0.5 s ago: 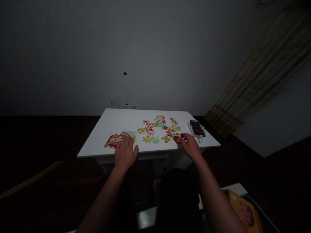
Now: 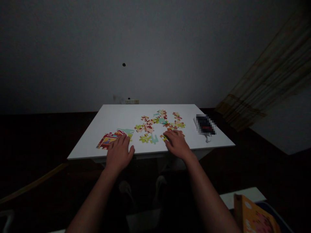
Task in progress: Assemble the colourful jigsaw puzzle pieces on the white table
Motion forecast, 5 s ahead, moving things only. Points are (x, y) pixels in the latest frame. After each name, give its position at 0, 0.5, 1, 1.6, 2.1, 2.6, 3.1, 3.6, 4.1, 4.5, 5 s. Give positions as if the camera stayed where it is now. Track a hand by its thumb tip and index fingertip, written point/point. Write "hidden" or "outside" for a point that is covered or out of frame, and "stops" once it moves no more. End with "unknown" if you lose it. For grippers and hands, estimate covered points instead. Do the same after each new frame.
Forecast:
assembled red barn puzzle section: (114, 139) (114, 139) (113, 139) (115, 138) (116, 138) (129, 132) stops
pink and dark red puzzle piece: (149, 129) (149, 129) (150, 127) (139, 131) (141, 126) (145, 120) (150, 132) (165, 128) (146, 134) stops
left hand: (131, 146)/(131, 138) (132, 143)/(131, 136) (131, 144)/(133, 136) (120, 143)/(120, 131) (124, 146)/(124, 136) (129, 144)/(128, 134) (135, 138)/(135, 130) (136, 140)/(136, 131) (132, 139)/(135, 133) stops
right hand: (167, 142)/(163, 135) (165, 141)/(164, 136) (150, 129)/(153, 129) (134, 130)/(136, 128) (138, 126)/(139, 125) (142, 121)/(143, 120) (150, 132)/(150, 131) (164, 127)/(165, 127) (147, 133)/(147, 129) (148, 136)/(147, 129) (148, 136)/(147, 130)

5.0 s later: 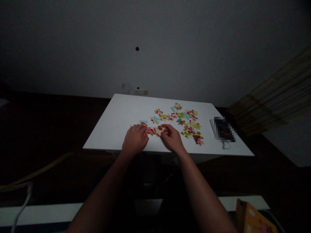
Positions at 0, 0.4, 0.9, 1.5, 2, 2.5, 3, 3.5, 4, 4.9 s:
pink and dark red puzzle piece: (160, 129) (159, 131) (158, 133) (156, 136) (178, 127) (178, 127) (175, 125) (173, 125) (170, 126) (170, 126)
teal and orange puzzle piece: (181, 121) (181, 121) (181, 121) (181, 121) (181, 121) (181, 121) (181, 121) (181, 121) (178, 119) (151, 136)
right hand: (162, 133)/(160, 127) (161, 134)/(160, 128) (160, 135)/(156, 128) (158, 136)/(153, 134) (179, 128)/(176, 125) (178, 131)/(175, 130) (177, 132)/(173, 128) (178, 132)/(173, 126) (178, 122)/(181, 117) (155, 137)/(154, 133)

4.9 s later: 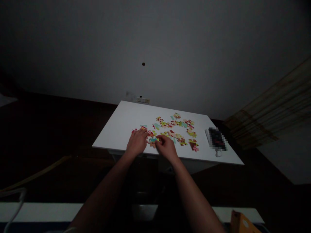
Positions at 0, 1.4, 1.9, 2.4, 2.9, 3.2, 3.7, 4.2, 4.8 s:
assembled red barn puzzle section: (144, 132) (143, 125) stops
yellow-green puzzle piece: (191, 133) (191, 133) (191, 133) (191, 133) (190, 132) (190, 132) (184, 134) (179, 134) (179, 134)
red and yellow puzzle piece: (192, 141) (192, 141) (192, 141) (192, 141) (192, 141) (192, 141) (192, 141) (192, 141) (191, 133)
left hand: (145, 138)/(149, 134) (145, 136)/(145, 129) (147, 131)/(148, 125) (145, 133)/(145, 126) stops
right hand: (157, 141)/(156, 138) (154, 145)/(151, 143) (152, 144)/(151, 142) (162, 144)/(159, 141) (190, 134)/(194, 128) (191, 135)/(192, 128) (190, 133)/(191, 123) (194, 136)/(194, 130) (191, 136)/(193, 131)

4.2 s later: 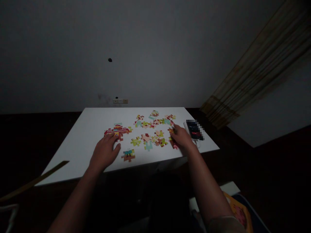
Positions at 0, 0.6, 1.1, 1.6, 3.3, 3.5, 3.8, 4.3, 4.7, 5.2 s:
red and yellow puzzle piece: (171, 131) (169, 131) (169, 132) (165, 132) (122, 141) (122, 142) (120, 142) (116, 145) (117, 145) (115, 149)
left hand: (119, 144)/(119, 136) (118, 144)/(119, 137) (117, 145)/(119, 138) (117, 145)/(120, 139) (117, 146)/(119, 140) (116, 146)/(119, 140) (116, 146)/(119, 139) (115, 146)/(120, 139) (111, 146)/(117, 137) (109, 145)/(114, 136)
right hand: (174, 132)/(173, 126) (171, 133)/(172, 127) (167, 131)/(171, 131) (166, 133)/(168, 127) (131, 137)/(134, 137) (132, 139)/(133, 134) (131, 138)/(133, 137) (126, 140)/(128, 137) (127, 140)/(129, 137) (124, 144)/(124, 139)

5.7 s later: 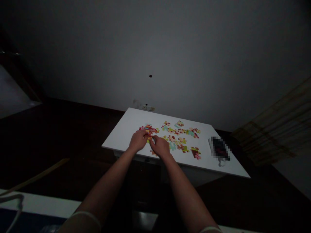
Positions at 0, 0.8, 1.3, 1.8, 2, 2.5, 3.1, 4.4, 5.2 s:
teal and orange puzzle piece: (153, 152) (153, 152) (154, 150) (157, 139) (155, 140) (154, 140) (154, 140) (153, 139) (151, 138)
left hand: (146, 136)/(150, 134) (151, 138)/(151, 136) stops
right hand: (150, 139)/(152, 137) (177, 147)/(173, 146) (154, 159)/(153, 150) (159, 145)/(155, 142) (156, 143)/(152, 142) (156, 144)/(153, 143) (157, 144)/(155, 144) (156, 145)/(154, 145) (155, 146)/(153, 143)

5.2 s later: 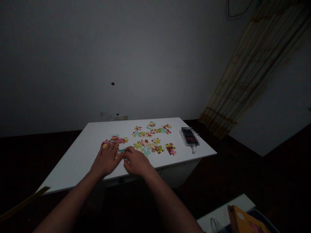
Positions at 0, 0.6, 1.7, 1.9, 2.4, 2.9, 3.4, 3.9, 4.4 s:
left hand: (122, 153)/(118, 144) (122, 155)/(118, 145) (121, 154)/(119, 147) (120, 154)/(119, 146) (119, 154)/(118, 147) (119, 154)/(118, 147) (119, 154)/(118, 147) (117, 155)/(118, 149) (117, 157)/(117, 151)
right hand: (125, 161)/(122, 158) (126, 160)/(123, 158) (163, 150)/(161, 148) (162, 148)/(161, 147) (160, 146)/(163, 139) (165, 139)/(165, 139) (155, 147)/(155, 147) (155, 147)/(154, 141) unknown

